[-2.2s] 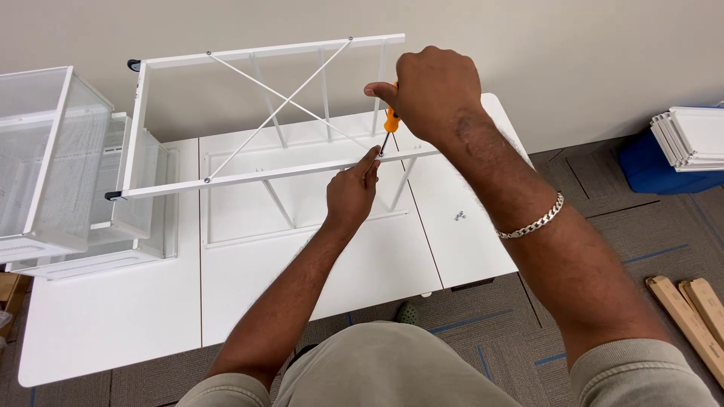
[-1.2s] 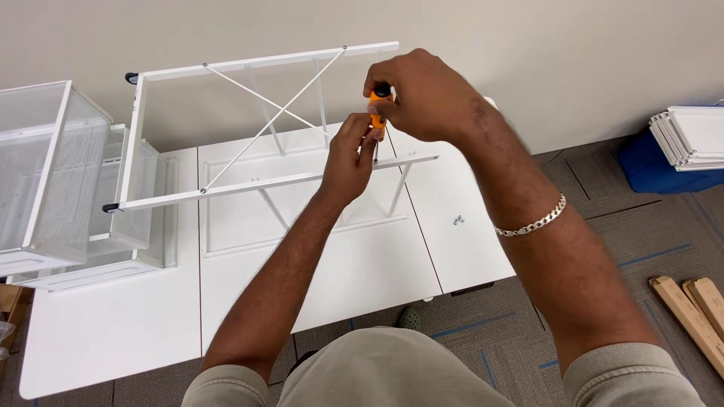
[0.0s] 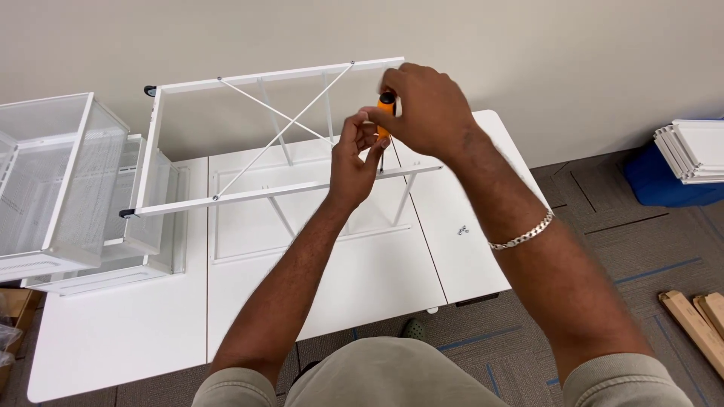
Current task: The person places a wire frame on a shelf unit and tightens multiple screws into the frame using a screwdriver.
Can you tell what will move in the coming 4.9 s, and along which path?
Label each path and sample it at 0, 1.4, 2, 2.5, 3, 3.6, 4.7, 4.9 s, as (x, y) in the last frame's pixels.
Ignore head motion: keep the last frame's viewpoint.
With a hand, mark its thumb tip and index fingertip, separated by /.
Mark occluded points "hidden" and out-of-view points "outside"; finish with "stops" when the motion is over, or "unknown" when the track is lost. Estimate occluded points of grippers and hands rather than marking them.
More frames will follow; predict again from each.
left hand: (383, 139)/(372, 118) (395, 143)/(379, 123) (397, 150)/(386, 126) (392, 147)/(383, 122) (380, 142)/(388, 116) (391, 145)/(398, 127) (384, 141)/(381, 126) (385, 142)/(386, 125)
right hand: (372, 111)/(388, 106) (371, 115)/(406, 104) (390, 114)/(376, 102) (373, 115)/(396, 109) (384, 121)/(380, 94) (390, 116)/(382, 96) (367, 122)/(388, 104) (382, 117)/(380, 98)

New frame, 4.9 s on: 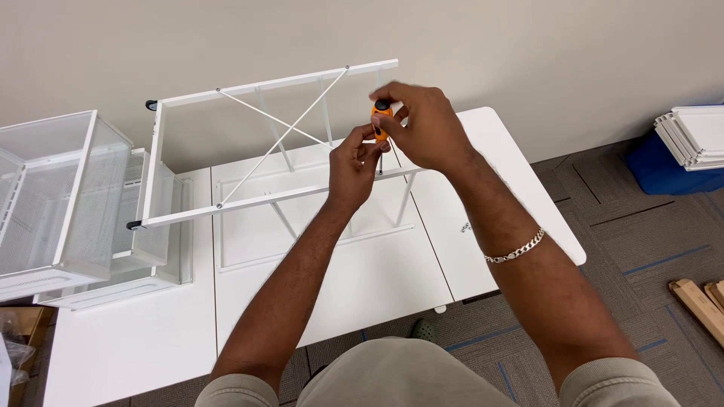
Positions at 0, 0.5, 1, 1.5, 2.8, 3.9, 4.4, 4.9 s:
orange-handled screwdriver: (380, 127) (378, 124) (382, 135) (378, 130) (213, 168) (187, 177) (194, 168) (229, 153)
left hand: (381, 144)/(382, 127) (382, 148)/(378, 133) (383, 151)/(391, 136) (340, 159)/(343, 142) (241, 208)/(248, 193) stops
right hand: (378, 119)/(375, 101) (359, 121)/(392, 117) (382, 135)/(366, 112) (363, 131)/(385, 115) (217, 158)/(208, 135) (190, 172)/(172, 158) (184, 168)/(184, 146) (225, 135)/(230, 119)

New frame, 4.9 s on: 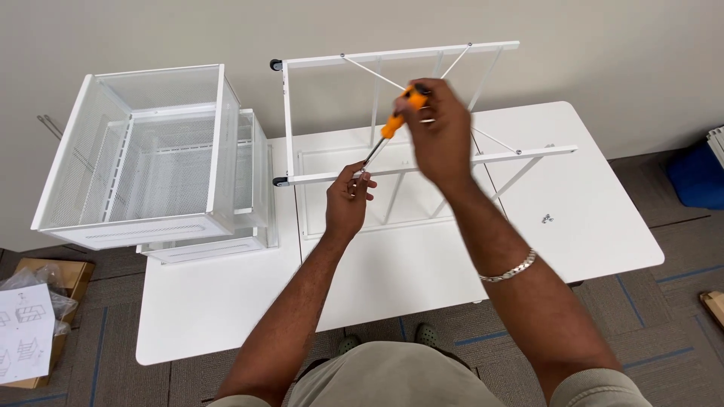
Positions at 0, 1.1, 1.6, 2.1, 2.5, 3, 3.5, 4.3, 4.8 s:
orange-handled screwdriver: (398, 118) (475, 48) (471, 51) (542, 128) (543, 184) (527, 198) (497, 86) (468, 67) (564, 99)
white metal shelf frame with cross brace: (421, 133) (412, 131) (410, 132) (420, 160) (418, 169) (413, 165) (447, 163) (425, 168) (444, 137)
left hand: (364, 175)/(367, 163) (391, 177)/(357, 183) (379, 164)/(348, 174) (325, 148)/(306, 139) (331, 133)/(328, 121) (329, 126)/(312, 112) (470, 243)/(478, 243) (343, 276)/(330, 275) (261, 168)/(258, 161)
right hand: (401, 99)/(408, 83) (472, 57)/(463, 38) (472, 60)/(468, 58) (535, 147)/(538, 142) (529, 197)/(535, 195) (512, 210)/(518, 209) (473, 70)/(471, 72) (446, 54)/(450, 57) (545, 76)/(551, 83)

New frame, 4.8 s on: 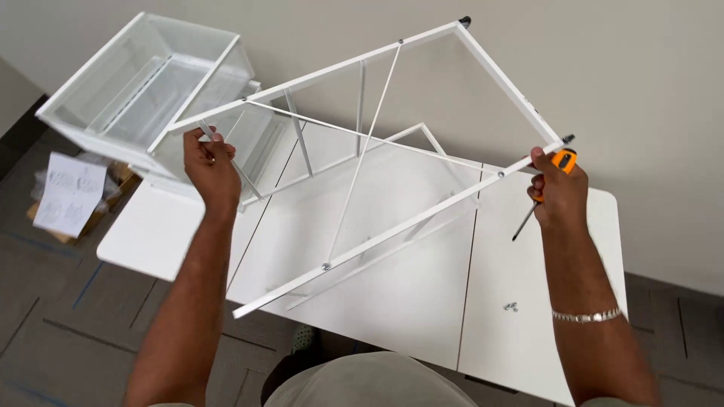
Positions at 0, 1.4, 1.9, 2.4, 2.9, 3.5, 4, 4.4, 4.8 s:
orange-handled screwdriver: (547, 183) (514, 281) (439, 287) (315, 161) (276, 145) (260, 146) (245, 148) (271, 141) (276, 147)
left hand: (214, 135)/(212, 128) (313, 98)/(316, 87) (212, 173)/(208, 161) (286, 202)/(282, 172) (294, 192)/(308, 187) stops
right hand: (534, 150)/(539, 160) (519, 246)/(518, 261) (440, 273)/(439, 250) (325, 157)/(335, 118) (280, 138)/(284, 112) (267, 142)/(254, 116) (253, 148)/(231, 120) (265, 137)/(272, 117) (273, 144)/(282, 107)

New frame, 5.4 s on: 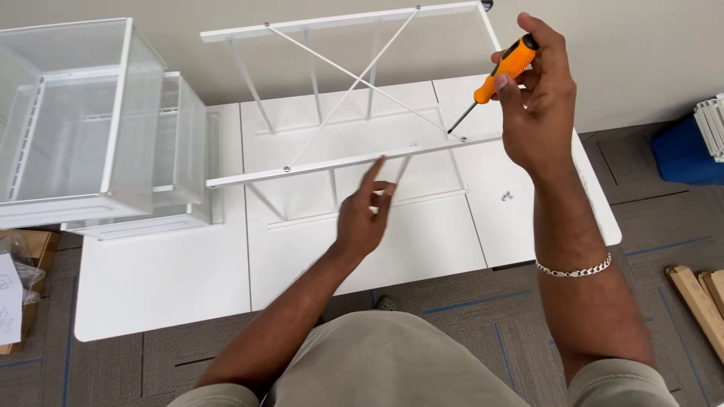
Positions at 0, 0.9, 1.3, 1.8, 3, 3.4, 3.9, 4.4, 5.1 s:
orange-handled screwdriver: (500, 77) (521, 96) (510, 108) (506, 122) (507, 104) (510, 96) (505, 92) (502, 95) (495, 92)
left hand: (391, 190)/(382, 158) (461, 145)/(462, 140) stops
right hand: (501, 67)/(522, 21) (524, 97)/(529, 60) (517, 108)/(505, 86) (517, 121)/(493, 107) (517, 104)/(501, 79) (489, 96)/(525, 67) (490, 96)/(499, 54) (487, 74)/(503, 54) (495, 64)/(489, 50)

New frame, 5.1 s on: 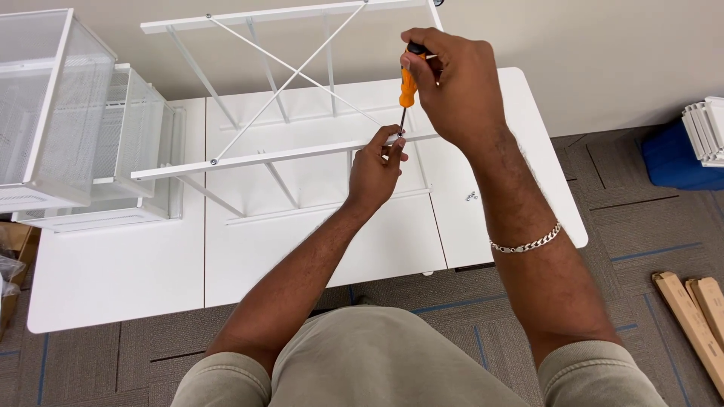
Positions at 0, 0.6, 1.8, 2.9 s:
orange-handled screwdriver: (408, 84) (410, 88) (514, 183) (495, 186)
left hand: (402, 139)/(403, 132) (401, 139)/(403, 132) (219, 219)/(198, 212) (218, 234)/(211, 227)
right hand: (407, 55)/(403, 40) (387, 67)/(421, 60) (509, 186)/(518, 179) (496, 169)/(511, 159)

